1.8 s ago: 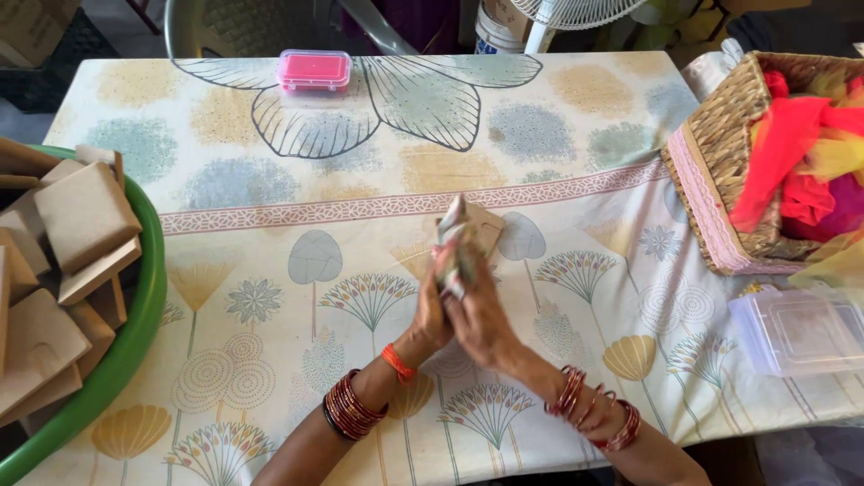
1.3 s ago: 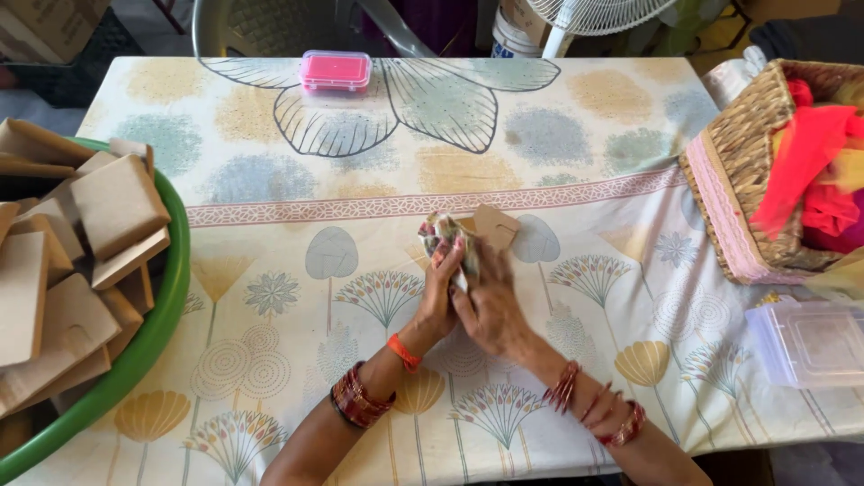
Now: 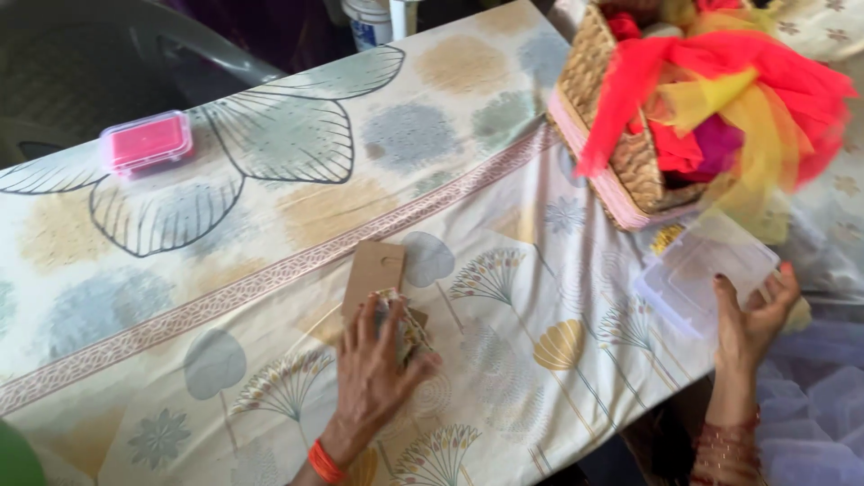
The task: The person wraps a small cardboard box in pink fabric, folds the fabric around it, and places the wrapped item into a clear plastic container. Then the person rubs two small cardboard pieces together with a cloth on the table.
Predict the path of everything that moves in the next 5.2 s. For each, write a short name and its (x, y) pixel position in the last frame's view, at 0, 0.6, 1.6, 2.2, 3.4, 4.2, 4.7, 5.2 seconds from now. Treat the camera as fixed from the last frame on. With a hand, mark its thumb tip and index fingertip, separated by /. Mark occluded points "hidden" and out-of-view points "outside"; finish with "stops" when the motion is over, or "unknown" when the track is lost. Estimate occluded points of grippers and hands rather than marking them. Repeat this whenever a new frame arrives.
floral cloth rag: (396, 324) (376, 290) (373, 288) (348, 320) stops
clear plastic lidded container: (707, 274) (548, 273) (548, 273) (548, 273) (704, 333) (704, 279) (695, 275) (695, 275)
left hand: (422, 349)/(398, 300) (394, 318)/(379, 279) (394, 317)/(382, 283) (482, 320)/(456, 276) (681, 310)/(670, 291) (661, 259)/(652, 251) (479, 323)/(513, 343) (298, 438)/(335, 407)
right hand: (718, 285)/(781, 269) (642, 279)/(658, 254) (656, 235)/(668, 233) (658, 238)/(678, 238) (829, 340)/(836, 369) (811, 337)/(805, 376) (515, 363)/(523, 415) outside

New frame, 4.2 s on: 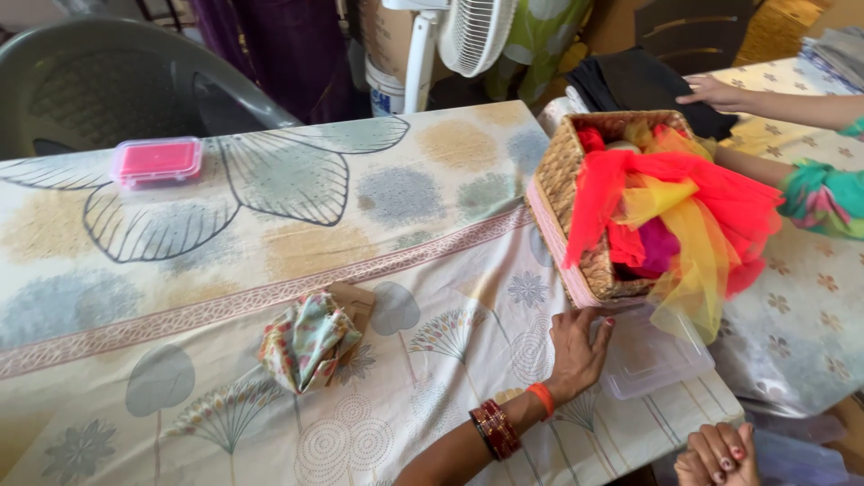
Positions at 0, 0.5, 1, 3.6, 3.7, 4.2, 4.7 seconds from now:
floral cloth rag: (308, 342) (308, 342) (308, 342) (311, 308) (356, 272) (403, 268) (293, 297)
small brown cardboard piece: hidden hidden hidden (285, 334) (285, 334) (287, 289) (240, 298)
clear plastic lidded container: (651, 350) (633, 355) stops
left hand: (610, 323)/(605, 315) (431, 356)/(460, 381) (232, 438)/(274, 412) (259, 293)/(257, 282) (290, 294)/(281, 276) (341, 303)/(285, 238) (273, 286)/(313, 269)
right hand: (749, 425)/(740, 462) (449, 392)/(447, 444) outside (319, 301)/(312, 305) (378, 268)/(364, 259) (417, 276)/(427, 245) (276, 337)/(261, 295)

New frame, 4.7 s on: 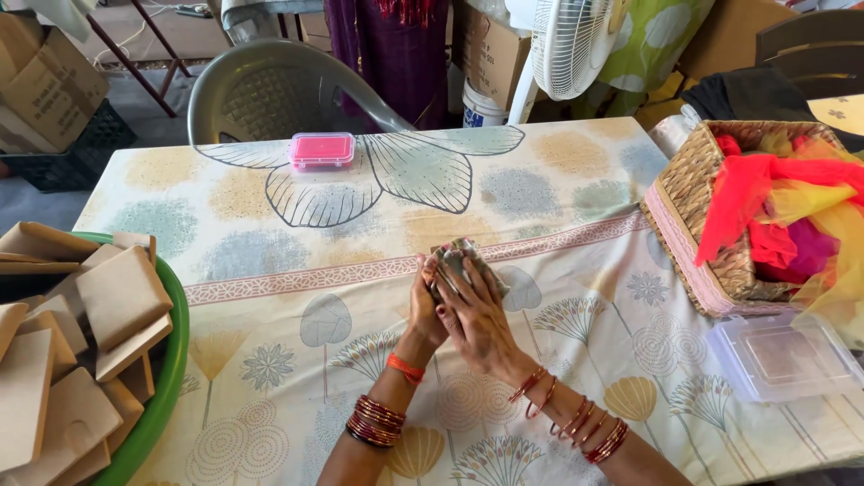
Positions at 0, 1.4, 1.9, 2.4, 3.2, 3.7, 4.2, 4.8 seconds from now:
floral cloth rag: (467, 267) (457, 237) (460, 260) (464, 271) (462, 254) (452, 260) (452, 268) (464, 272)
small brown cardboard piece: (440, 259) (452, 281) (450, 279) (438, 260) (451, 284) (445, 286) (431, 277) (438, 258)
right hand: (448, 302)/(440, 264) (458, 251)/(460, 217) (456, 262)/(459, 229) (443, 280)/(446, 245) (458, 258)/(460, 224) (449, 263)/(450, 228) (443, 274)/(449, 238) (442, 293)/(449, 253)

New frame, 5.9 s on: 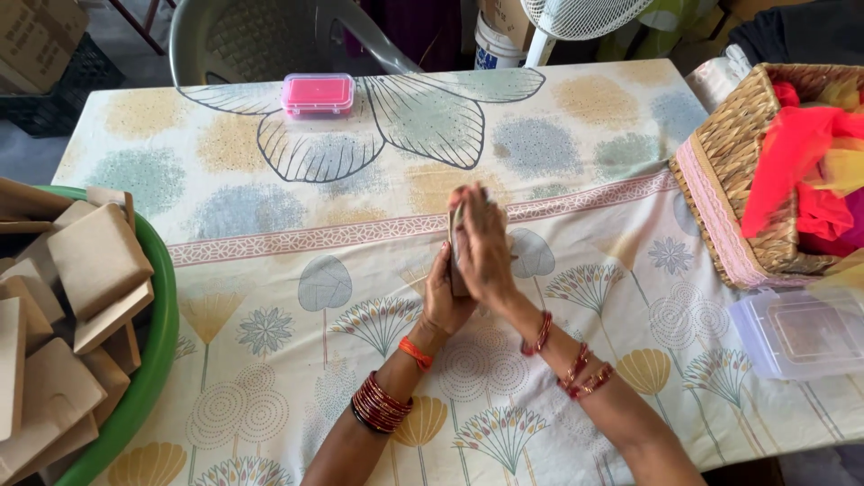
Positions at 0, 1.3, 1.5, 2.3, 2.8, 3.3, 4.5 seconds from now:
floral cloth rag: (464, 223) (483, 227) (476, 212) (477, 231) (474, 224) stops
right hand: (457, 231)/(466, 193) (449, 248)/(457, 207) (465, 224)/(475, 188) (443, 254)/(454, 209) (448, 247)/(460, 206) (453, 239)/(459, 200) (464, 230)/(480, 192)

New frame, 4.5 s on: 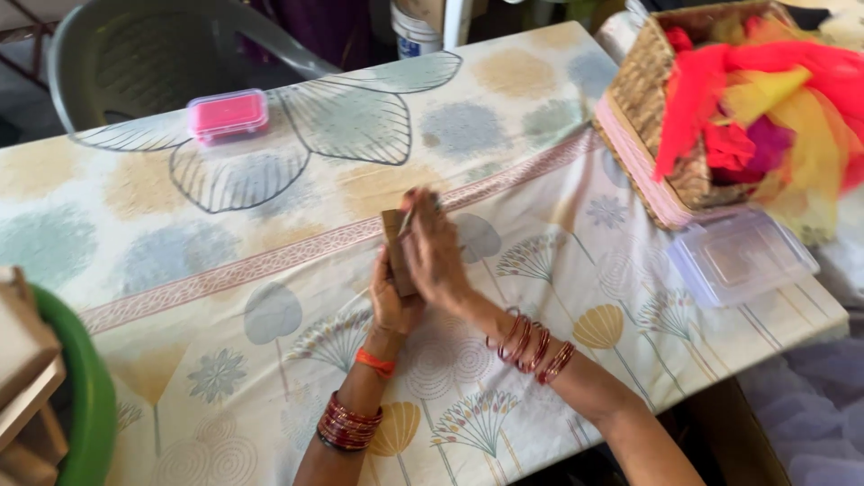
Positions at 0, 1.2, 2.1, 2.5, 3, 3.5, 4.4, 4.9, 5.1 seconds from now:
floral cloth rag: (413, 220) (415, 219) (395, 213) (392, 218) (396, 218) (395, 214) (396, 224) (397, 221) (415, 213)
right hand: (401, 232)/(411, 190) (400, 223)/(407, 188) (396, 228)/(398, 190) (395, 232)/(390, 199) (395, 232)/(389, 196) (395, 228)/(385, 198) (394, 242)/(391, 206) (392, 232)/(388, 196) (410, 210)/(412, 178)

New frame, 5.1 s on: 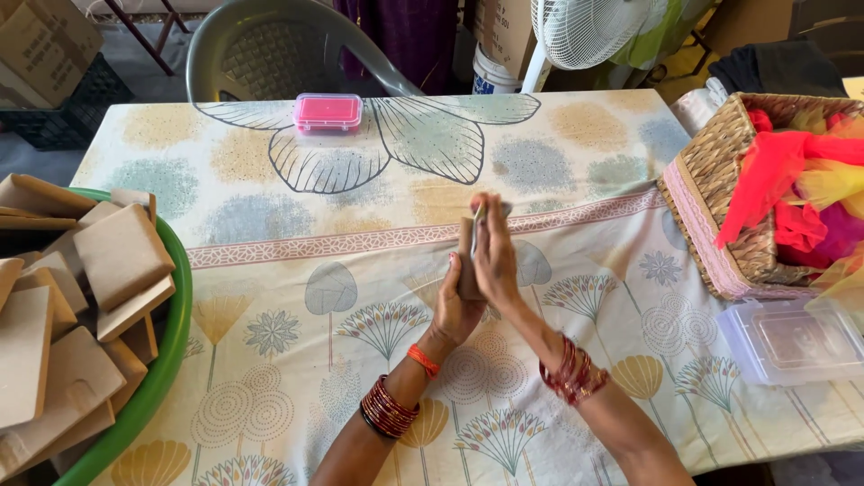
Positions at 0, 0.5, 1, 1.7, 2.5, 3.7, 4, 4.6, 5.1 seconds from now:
floral cloth rag: (483, 228) (481, 228) (482, 232) (475, 247) (479, 226) (476, 251) (485, 235) (475, 248) (475, 253)
small brown cardboard piece: (468, 259) (462, 261) (465, 263) (450, 236) (465, 263) (453, 239) (469, 264) (453, 237) (453, 240)
left hand: (451, 252)/(481, 239) (448, 254)/(479, 241) (449, 256)/(481, 245) (438, 257)/(463, 235) (450, 254)/(479, 243) (445, 253)/(471, 235) (456, 256)/(472, 234) (441, 257)/(462, 232) (440, 259)/(469, 242)
right hand: (480, 224)/(486, 195) (480, 229)/(484, 200) (477, 233)/(482, 205) (456, 267)/(459, 229) (473, 229)/(473, 200) (462, 267)/(466, 233) (488, 239)/(496, 212) (463, 268)/(472, 234) (462, 260)/(464, 233)

